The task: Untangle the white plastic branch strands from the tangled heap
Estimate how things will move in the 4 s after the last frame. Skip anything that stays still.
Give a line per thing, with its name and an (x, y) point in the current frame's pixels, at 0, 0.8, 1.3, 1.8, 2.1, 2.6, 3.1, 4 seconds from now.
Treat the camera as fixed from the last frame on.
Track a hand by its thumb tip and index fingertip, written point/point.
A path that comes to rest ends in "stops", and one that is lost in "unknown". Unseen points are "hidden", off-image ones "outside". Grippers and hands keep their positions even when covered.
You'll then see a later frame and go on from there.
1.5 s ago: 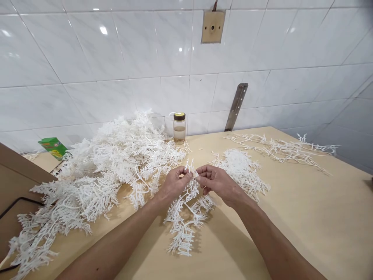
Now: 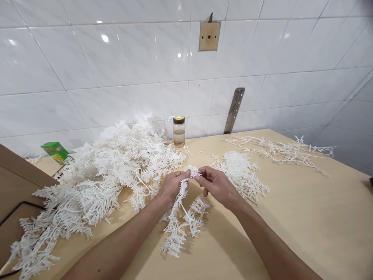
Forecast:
left hand: (193, 171)/(187, 183) (194, 173)/(190, 177) (194, 173)/(189, 178) (194, 174)/(191, 180) (195, 175)/(191, 181) (191, 177)/(190, 170) (194, 182)/(198, 172) (189, 171)/(188, 172)
right hand: (196, 176)/(196, 178) (197, 179)/(199, 185) (194, 180)/(197, 184) (193, 178)/(195, 180) (195, 175)/(198, 182) (196, 173)/(201, 180) (198, 172)/(197, 172) (199, 170)/(199, 168)

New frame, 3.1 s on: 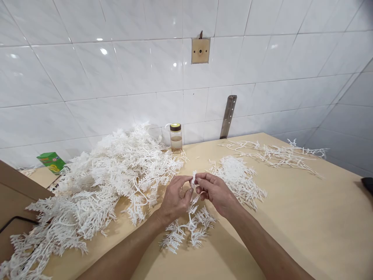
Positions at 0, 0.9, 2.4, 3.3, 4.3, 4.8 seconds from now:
white plastic branch sprig: (190, 219) (186, 217) (184, 223) (186, 228) (188, 231) (189, 231)
left hand: (191, 189)/(195, 179) (186, 178)/(186, 179) (189, 178)/(191, 185) (190, 183)/(189, 188) (192, 187)/(187, 195) (193, 189)/(185, 197)
right hand: (195, 179)/(194, 179) (197, 177)/(197, 175) (196, 180)/(196, 186) (196, 182)/(196, 180) (196, 186)/(194, 189) (214, 177)/(211, 178)

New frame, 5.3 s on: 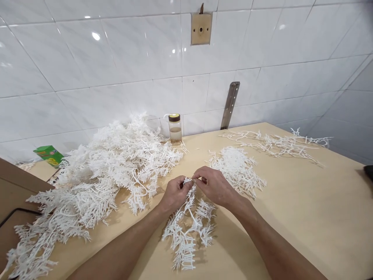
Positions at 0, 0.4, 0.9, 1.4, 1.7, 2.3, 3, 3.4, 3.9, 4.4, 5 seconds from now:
white plastic branch sprig: (188, 222) (189, 222) (190, 221) (191, 221) (191, 221) (190, 223) (191, 224) (191, 225) (191, 227) (192, 227) (194, 230)
left hand: (195, 181)/(186, 190) (194, 183)/(187, 190) (195, 182)/(191, 188) (190, 181)/(194, 180) (190, 182)/(195, 177) (194, 178)/(192, 180) (191, 178)/(191, 182) (192, 177)/(190, 182) (192, 178)/(190, 185) (191, 180)/(189, 186) (192, 182)/(192, 187)
right hand: (197, 179)/(194, 182) (199, 179)/(196, 184) (207, 166)/(207, 170) (194, 175)/(195, 181) (194, 178)/(197, 179) (193, 177)/(196, 179) (193, 179)/(191, 175) (194, 176)/(193, 179) (194, 178)/(193, 181) (195, 179)/(195, 182) (207, 169)/(206, 168)

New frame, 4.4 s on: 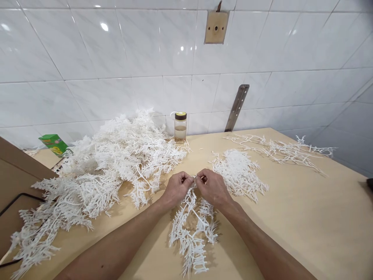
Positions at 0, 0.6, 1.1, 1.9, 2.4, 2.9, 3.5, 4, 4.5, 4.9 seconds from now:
white plastic branch sprig: (193, 224) (195, 228) (195, 228) (195, 227) (197, 227) (197, 230) (195, 229) (194, 230) (196, 232) (197, 227)
right hand: (198, 178)/(198, 181) (210, 169)/(209, 168) (202, 178)/(197, 179) (200, 179)/(198, 182) (200, 176)/(199, 181) (223, 166)/(221, 168) (200, 178)/(196, 183) (199, 182)/(198, 187) (199, 180)/(198, 185) (233, 164)/(233, 164)

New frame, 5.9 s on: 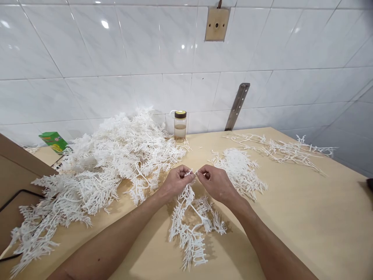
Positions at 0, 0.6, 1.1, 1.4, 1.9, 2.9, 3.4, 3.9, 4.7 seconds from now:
left hand: (199, 176)/(194, 177) (202, 178)/(195, 186) (196, 174)/(193, 180) (197, 174)/(193, 180) (197, 174)/(191, 181) (196, 175)/(192, 181) (194, 173)/(190, 178) (195, 173)/(190, 179) (196, 175)/(192, 176)
right hand: (199, 174)/(199, 178) (207, 170)/(205, 175) (200, 170)/(198, 174) (197, 172)/(197, 177) (217, 165)/(217, 164) (196, 177)/(197, 181) (212, 167)/(213, 169) (194, 176)/(193, 180) (209, 168)/(208, 169)

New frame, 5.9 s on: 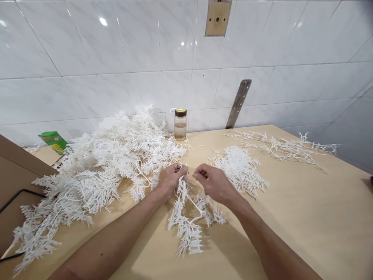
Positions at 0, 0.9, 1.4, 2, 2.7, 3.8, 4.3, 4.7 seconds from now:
white plastic branch sprig: (191, 210) (194, 211) (193, 207) (196, 209) (197, 198) (196, 192) (195, 192) (195, 199)
left hand: (191, 168)/(187, 170) (195, 170)/(190, 172) (192, 167)/(189, 168) (194, 169)/(191, 167) (198, 173)/(194, 177) (199, 173)/(195, 174) (200, 175)/(192, 178) (198, 179)/(193, 179)
right hand: (197, 174)/(197, 180) (193, 174)/(196, 180) (219, 162)/(222, 164) (193, 179)/(194, 181) (203, 165)/(204, 167) (197, 171)/(202, 174) (196, 182)/(198, 183) (200, 179)/(206, 180)

